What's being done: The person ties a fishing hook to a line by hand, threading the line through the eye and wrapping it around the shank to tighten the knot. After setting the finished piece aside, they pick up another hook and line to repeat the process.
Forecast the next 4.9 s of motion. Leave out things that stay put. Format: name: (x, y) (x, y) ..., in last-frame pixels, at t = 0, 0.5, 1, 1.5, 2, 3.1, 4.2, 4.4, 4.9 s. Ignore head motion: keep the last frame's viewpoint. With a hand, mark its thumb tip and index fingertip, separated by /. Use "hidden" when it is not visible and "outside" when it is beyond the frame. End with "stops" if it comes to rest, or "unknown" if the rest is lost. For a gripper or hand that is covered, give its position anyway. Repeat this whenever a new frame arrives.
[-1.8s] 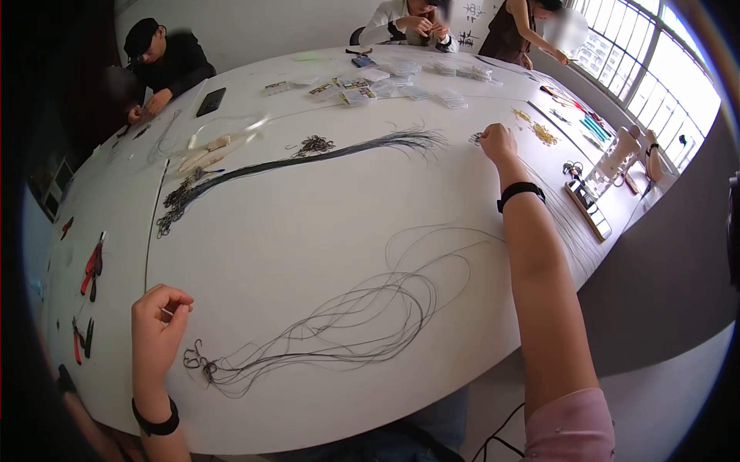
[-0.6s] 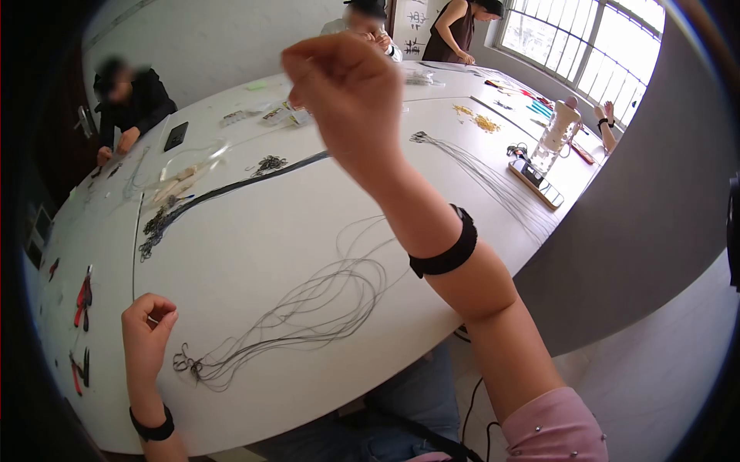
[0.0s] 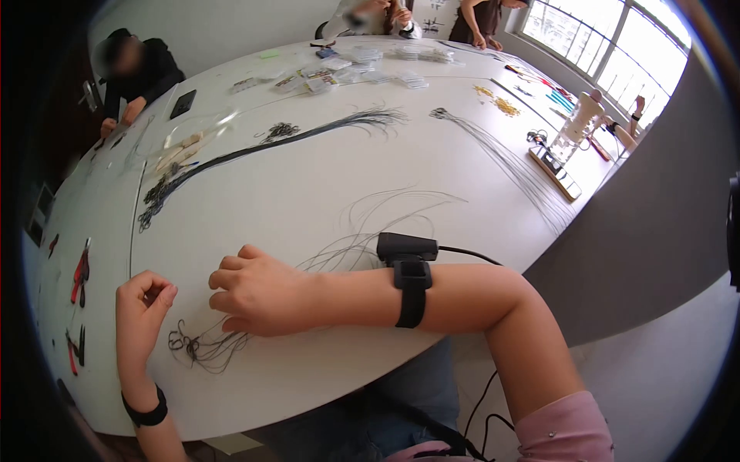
black fishing hook with line: hidden hidden hidden (195, 333) (195, 329) (206, 316) (216, 253) (216, 230) (184, 143)
left hand: (172, 287)/(168, 296) (160, 306)/(160, 304) (182, 339)/(182, 329) (184, 329)/(181, 323) (191, 331)/(187, 329) (195, 324)/(198, 297) (212, 338)/(208, 324) (208, 324)/(205, 312) (197, 306)/(198, 297)
right hand: (235, 328)/(223, 306) (233, 320)/(223, 313) (224, 335)/(223, 328) (230, 319)/(233, 317) (222, 310)/(216, 310) (219, 318)/(215, 314) (228, 257)/(226, 258) (229, 236)/(228, 238) (194, 162)/(200, 154)

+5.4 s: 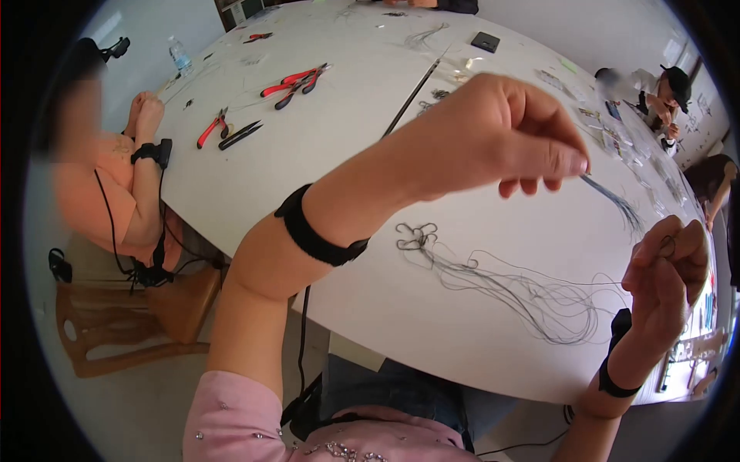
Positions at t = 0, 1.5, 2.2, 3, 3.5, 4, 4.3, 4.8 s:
black fishing hook with line: (666, 246) (386, 316) (380, 294) (386, 367) (432, 397) (495, 333) (523, 318) (530, 275)
left hand: (578, 166)/(576, 171) outside/(484, 10) (525, 62)/(546, 116) (524, 219)/(494, 224) (531, 250)/(507, 249) (504, 274)/(502, 270) (496, 274)/(504, 268) (507, 283)/(522, 267)
right hand: (666, 256)/(667, 261) (375, 323)/(377, 317) (371, 306)/(372, 302) (393, 372)/(387, 369) (453, 397)/(442, 387) (502, 333)/(507, 326) (523, 322)/(532, 315) (525, 292)/(533, 287)

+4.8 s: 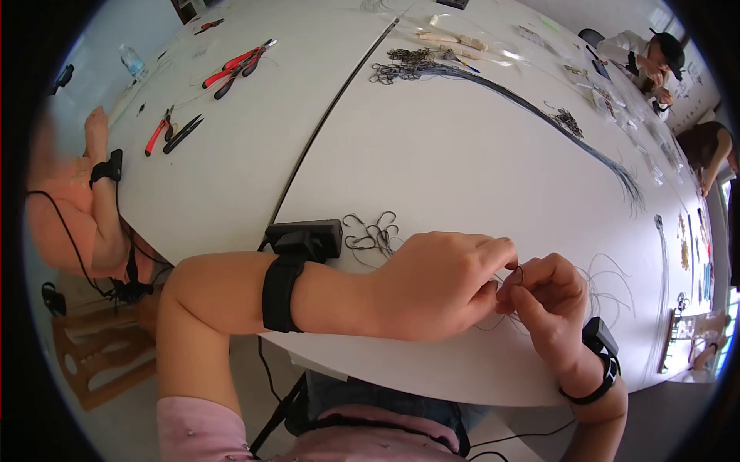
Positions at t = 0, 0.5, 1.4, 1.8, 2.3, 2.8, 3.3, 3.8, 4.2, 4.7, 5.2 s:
black fishing hook with line: (516, 277) (513, 288) (514, 281) (521, 278) (518, 291) (511, 299) (516, 299) (516, 302) (511, 292) (513, 297) (514, 300)
left hand: (486, 286)/(505, 266) (497, 285)/(528, 267) (497, 278)/(517, 271) (501, 277)/(505, 275) (508, 290)/(508, 283) (497, 296)/(496, 288) (502, 292)/(507, 285) (504, 308)/(502, 304) (507, 289)/(500, 296) (509, 292)/(497, 312) (511, 292)/(497, 313)
right hand: (509, 296)/(519, 291) (505, 295)/(514, 286) (518, 294)/(521, 286) (522, 296)/(527, 278) (520, 299)/(520, 290) (528, 296)/(527, 295) (532, 294)/(527, 295) (526, 297)/(524, 294) (528, 289)/(530, 287) (517, 304)/(521, 283) (519, 305)/(516, 294)

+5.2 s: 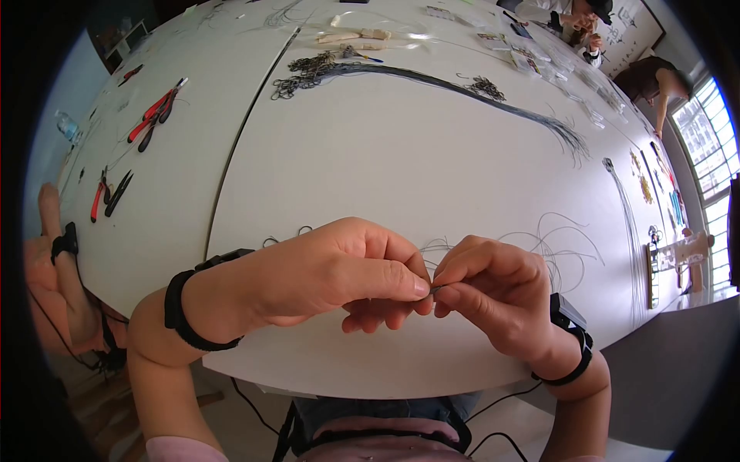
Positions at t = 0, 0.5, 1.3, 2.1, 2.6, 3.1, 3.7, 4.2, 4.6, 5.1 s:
black fishing hook with line: (434, 291) (444, 269) (446, 280) (440, 291) (439, 293) (441, 287) (446, 282) (436, 291) (450, 299) (447, 297)
left hand: (423, 285)/(419, 309) (415, 277)/(418, 270) (415, 281)/(432, 274) (408, 284)/(438, 276) (413, 299)/(431, 288) (415, 287)/(436, 278) (418, 286)/(432, 275) (405, 286)/(433, 276) (416, 294)/(442, 283) (423, 288)/(437, 282)
right hand: (443, 295)/(436, 284) (450, 279)/(449, 264) (450, 289)/(444, 274) (450, 294)/(448, 278) (448, 288)/(462, 281) (446, 294)/(461, 274) (460, 277)/(474, 272) (447, 303)/(463, 273) (458, 296)/(457, 283) (449, 301)/(453, 292)

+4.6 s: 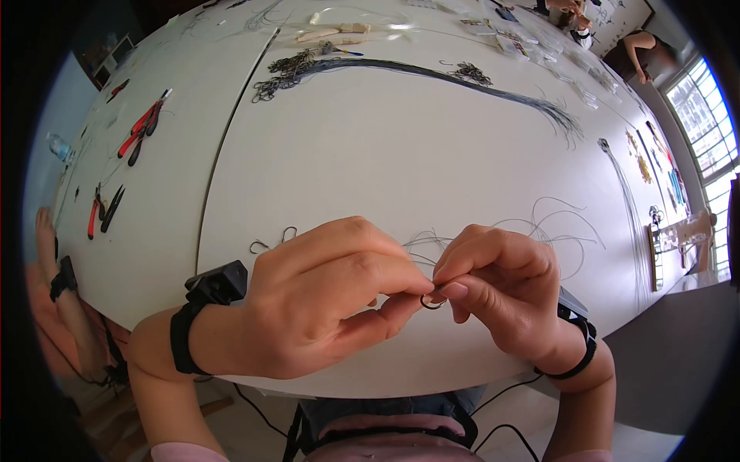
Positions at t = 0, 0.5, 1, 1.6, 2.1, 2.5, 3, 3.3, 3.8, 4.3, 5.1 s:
black fishing hook with line: (431, 297) (428, 295) (425, 300) (427, 291) (394, 226) (371, 198) (405, 304) (398, 287) (396, 282) (360, 190) (379, 212)
left hand: (396, 292)/(419, 281) (402, 286)/(414, 279) (411, 291)/(409, 284) (400, 288)/(420, 274) (371, 225)/(383, 218) (366, 201)/(366, 204) (395, 301)/(395, 297) (388, 287)/(386, 285) (390, 284)/(387, 283) (355, 201)/(353, 194) (314, 227)/(316, 210)
right hand: (439, 293)/(437, 279) (431, 299)/(435, 289) (433, 301)/(439, 296) (434, 292)/(440, 285) (497, 257)/(481, 255) (669, 221)/(648, 234) (621, 235)/(593, 247) (668, 189)/(662, 202) (728, 204)/(730, 200) (694, 178)/(694, 168) (666, 181)/(665, 173)

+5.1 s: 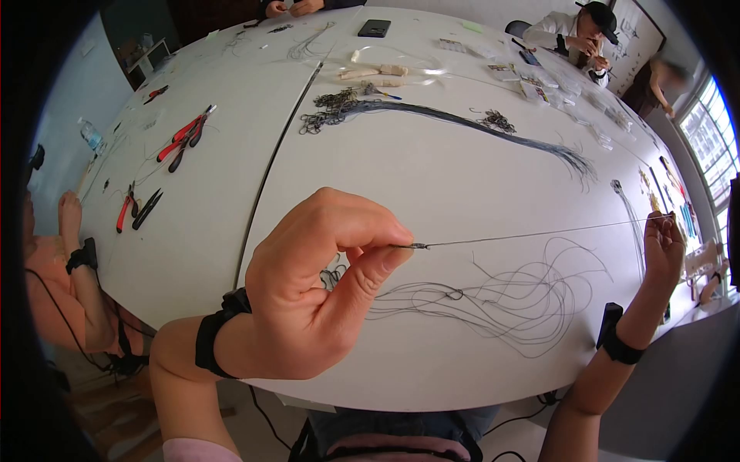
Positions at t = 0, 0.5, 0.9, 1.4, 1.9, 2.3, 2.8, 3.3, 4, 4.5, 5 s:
black fishing hook with line: (414, 246) (432, 260) (453, 297) (458, 309) (461, 312) (461, 326) (458, 335) (465, 315) (461, 309) (458, 321) (455, 333)
left hand: (384, 253)/(391, 241) (402, 269)/(413, 251) (422, 297)/(440, 284) (433, 309)/(448, 297) (430, 313)/(443, 301) (442, 321)/(457, 310) (436, 329)/(456, 317) (432, 324)/(458, 301) (434, 320)/(438, 313) (438, 331)/(446, 320) (430, 343)/(440, 334)
right hand: (670, 217)/(670, 210) (647, 197)/(642, 195) (520, 306)/(530, 234) (476, 320)/(480, 308) (481, 314)/(486, 308) (479, 327)/(477, 314) (479, 326)/(476, 322) (483, 317)/(481, 309) (487, 306)/(489, 295) (468, 328)/(472, 310) (469, 333)/(472, 323)

